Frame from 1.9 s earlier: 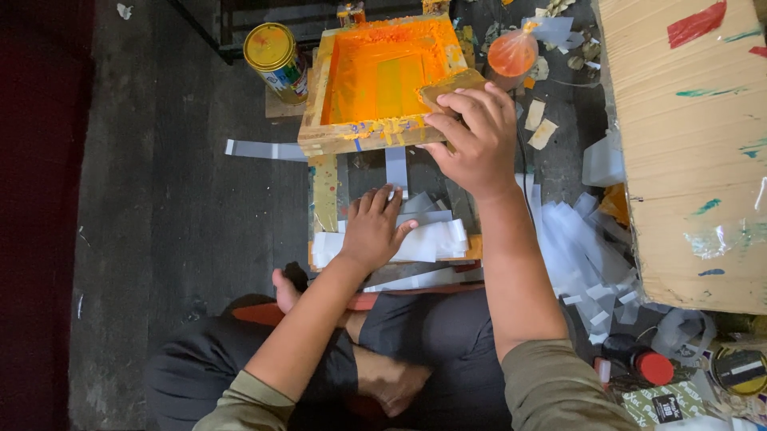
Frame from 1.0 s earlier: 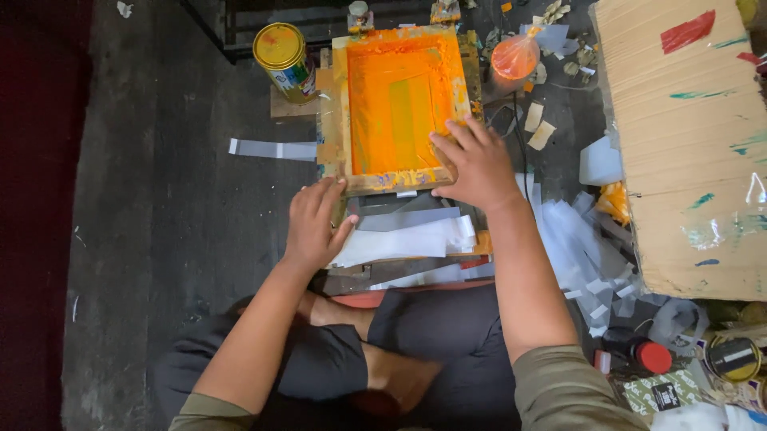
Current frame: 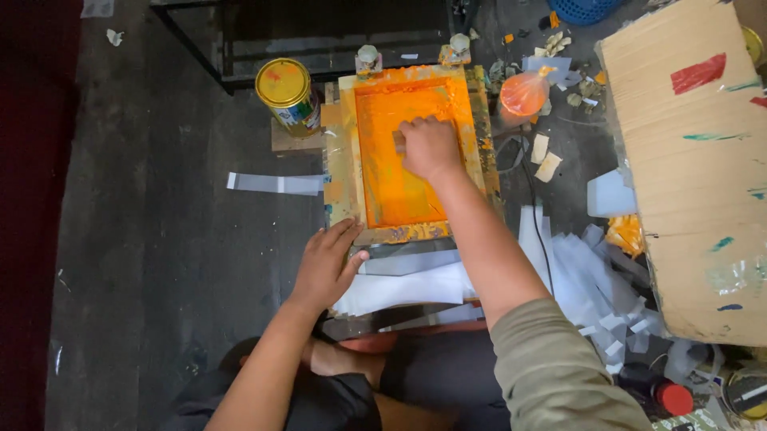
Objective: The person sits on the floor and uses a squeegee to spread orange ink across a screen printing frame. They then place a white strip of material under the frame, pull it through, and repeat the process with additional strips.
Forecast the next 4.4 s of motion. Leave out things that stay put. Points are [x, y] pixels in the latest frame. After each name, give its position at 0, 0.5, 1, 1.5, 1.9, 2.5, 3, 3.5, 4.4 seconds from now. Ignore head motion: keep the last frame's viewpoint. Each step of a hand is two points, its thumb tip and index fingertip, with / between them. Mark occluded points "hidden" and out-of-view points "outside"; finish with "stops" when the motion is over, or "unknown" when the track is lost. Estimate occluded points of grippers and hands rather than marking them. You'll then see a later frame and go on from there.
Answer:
wooden squeegee: [410, 140] [416, 202] [416, 169] [406, 166] [415, 216] [406, 149] [414, 206] [411, 158] [411, 214]
left hand: [366, 251]/[363, 225] [364, 258]/[360, 233] [366, 260]/[360, 238] [360, 249]/[360, 237] [363, 263]/[358, 241] [366, 253]/[361, 237] [366, 263]/[357, 239] [367, 262]/[361, 238] [369, 278]/[359, 247]
right hand: [413, 153]/[404, 137] [422, 218]/[408, 193] [421, 179]/[413, 174] [411, 179]/[398, 158] [415, 229]/[410, 224] [408, 159]/[404, 153] [413, 217]/[406, 205] [407, 166]/[409, 162] [414, 227]/[407, 216]

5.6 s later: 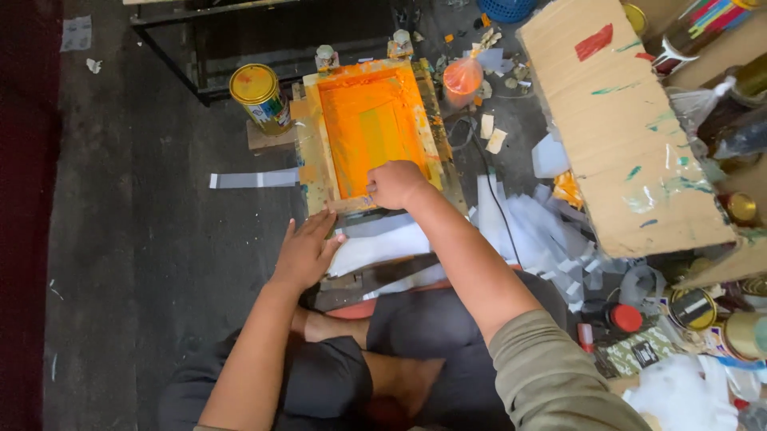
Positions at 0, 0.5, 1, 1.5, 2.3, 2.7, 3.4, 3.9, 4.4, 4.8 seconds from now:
wooden squeegee: [380, 187] [373, 140] [379, 162] [386, 170] [374, 157] [382, 189] [376, 138] [387, 188] [374, 130] [377, 161]
left hand: [345, 235]/[335, 213] [344, 202]/[332, 178] [341, 205]/[334, 186] [342, 230]/[335, 211] [340, 198]/[331, 176] [345, 227]/[333, 205] [340, 192]/[331, 166] [342, 229]/[335, 211] [339, 191]/[330, 166] [340, 201]/[332, 179]
right hand: [380, 194]/[374, 190] [380, 150]/[369, 142] [388, 174]/[363, 151] [392, 179]/[380, 172] [379, 167]/[362, 150] [386, 199]/[370, 184] [381, 149]/[367, 136] [391, 198]/[384, 194] [379, 140]/[370, 131] [380, 176]/[366, 155]

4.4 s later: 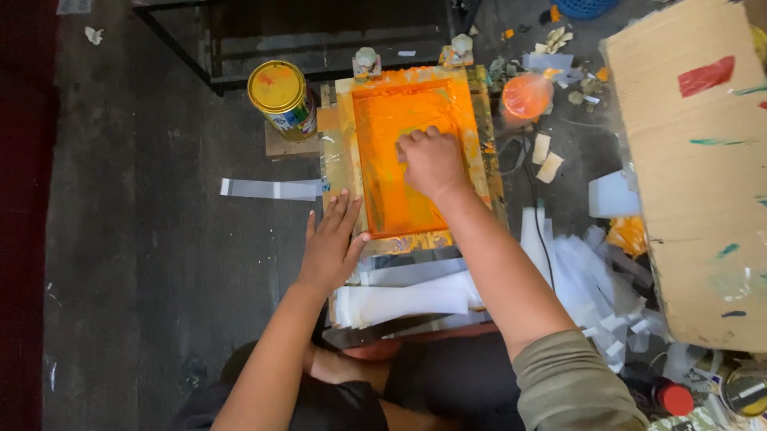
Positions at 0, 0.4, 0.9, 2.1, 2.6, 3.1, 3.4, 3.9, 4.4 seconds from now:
wooden squeegee: [412, 152] [411, 188] [415, 212] [413, 210] [408, 164] [418, 225] [416, 204] [406, 161] [415, 227]
left hand: [369, 232]/[360, 197] [369, 243]/[361, 212] [373, 267]/[360, 234] [374, 271]/[360, 239] [367, 226]/[362, 197] [373, 272]/[364, 243] [374, 266]/[364, 234] [371, 227]/[365, 193] [374, 270]/[366, 240]
right hand: [416, 165]/[407, 153] [412, 206]/[399, 179] [416, 225]/[413, 223] [414, 224]/[413, 216] [412, 174]/[402, 162] [420, 240]/[412, 230] [416, 217]/[416, 214] [411, 173]/[398, 153] [415, 240]/[404, 223]

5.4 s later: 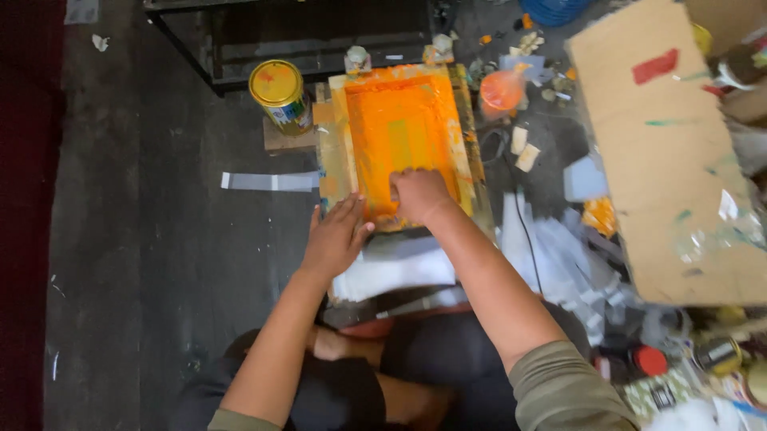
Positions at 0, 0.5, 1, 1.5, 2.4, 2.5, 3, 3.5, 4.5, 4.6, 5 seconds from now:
wooden screen printing frame with orange ink: [398, 145] [404, 152] [405, 147] [403, 147] [410, 130] [411, 130] [411, 131] [408, 141] [403, 150] stops
wooden squeegee: [403, 189] [475, 203] [460, 206] [456, 200] [477, 161] [477, 159] [474, 164] [468, 184] [462, 196] stops
translucent white strip: hidden hidden hidden hidden [410, 207] [406, 205] [404, 216] [382, 255] [407, 231] [412, 233] [413, 237]
left hand: [373, 225]/[363, 200] [372, 250]/[362, 224] [367, 241]/[363, 218] [366, 243]/[349, 215] [415, 233]/[415, 215] [409, 232]/[411, 215] [397, 247]/[401, 235] [343, 272]/[353, 259] [363, 261]/[358, 240] [367, 261]/[363, 243] [371, 263]/[366, 248]
right hand: [402, 210]/[395, 185] [476, 215]/[460, 189] [445, 233]/[433, 192] [441, 225]/[435, 183] [449, 192]/[481, 157] [448, 191]/[480, 157] [446, 194]/[476, 159] [444, 209]/[462, 179] [389, 254]/[393, 256] [386, 254]/[390, 255] [384, 254]/[385, 248]

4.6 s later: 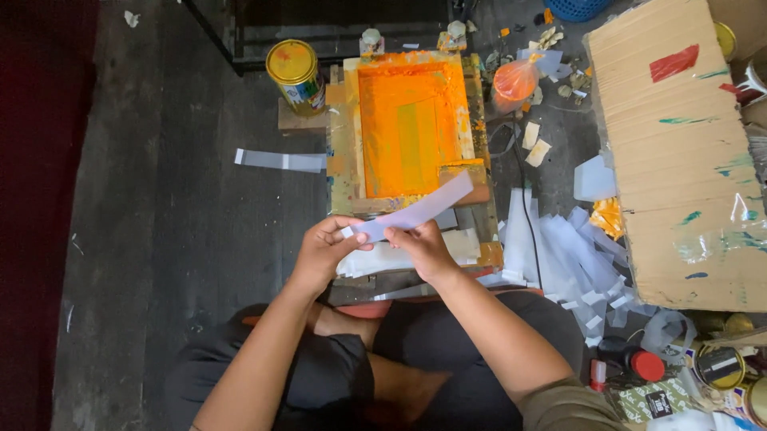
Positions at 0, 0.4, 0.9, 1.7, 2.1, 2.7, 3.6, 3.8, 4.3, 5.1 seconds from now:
translucent white strip: [411, 213] [412, 217] [382, 205] [383, 198] [380, 200] [381, 201] [404, 218] [410, 222] [423, 234] [369, 213]
left hand: [365, 237]/[363, 220] [369, 239]/[366, 225] [334, 221]/[332, 206] [320, 215]/[324, 206] [314, 213]/[322, 209] [324, 218]/[325, 206] [341, 228]/[336, 216] [351, 232]/[345, 221] [369, 242]/[363, 235] [306, 214]/[290, 208]
right hand: [383, 231]/[387, 232] [382, 231]/[384, 226] [425, 195]/[429, 196] [435, 191]/[432, 185] [443, 193]/[433, 179] [439, 200]/[435, 188] [419, 226]/[420, 201] [398, 232]/[394, 213] [390, 236]/[382, 221] [426, 213]/[419, 200]

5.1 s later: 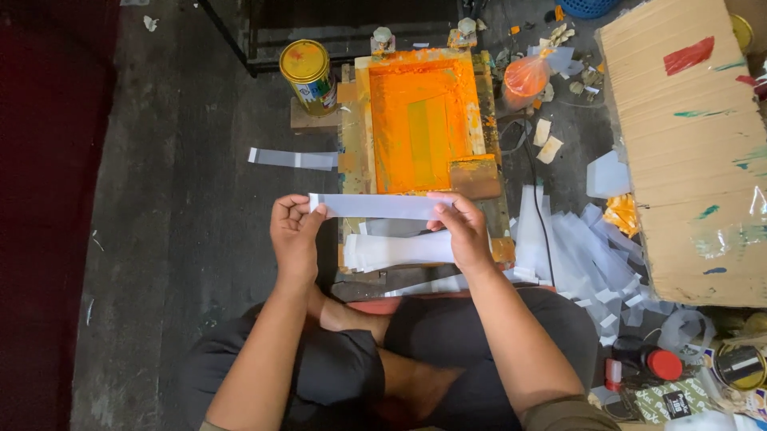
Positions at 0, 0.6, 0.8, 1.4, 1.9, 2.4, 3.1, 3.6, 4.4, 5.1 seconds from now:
translucent white strip: [381, 206] [374, 204] [371, 208] [349, 237] [371, 233] [301, 199] [278, 161] [293, 166] [265, 183] [272, 182]
translucent white strip: [285, 158] [285, 158] [285, 158] [285, 158] [285, 158] [285, 158] [285, 158] [285, 158] [256, 180] [264, 182]
translucent white strip: [324, 160] [324, 160] [324, 160] [324, 160] [324, 160] [324, 160] [324, 160] [324, 160] [302, 172] [317, 167]
left hand: [320, 206]/[304, 201] [315, 206]/[298, 194] [302, 205]/[310, 184] [390, 243]/[385, 230] [363, 228]/[359, 219] [241, 190]/[234, 183] [237, 153]/[230, 147] [262, 166]/[256, 161] [235, 171]/[228, 164] [244, 178]/[241, 177]
right hand: [438, 206]/[431, 193] [438, 207]/[430, 193] [436, 208]/[429, 195] [414, 240]/[405, 226] [440, 248]/[433, 230] [369, 208]/[367, 202] [314, 162]/[315, 156] [324, 168]/[329, 155] [296, 195]/[291, 180] [304, 194]/[306, 179]

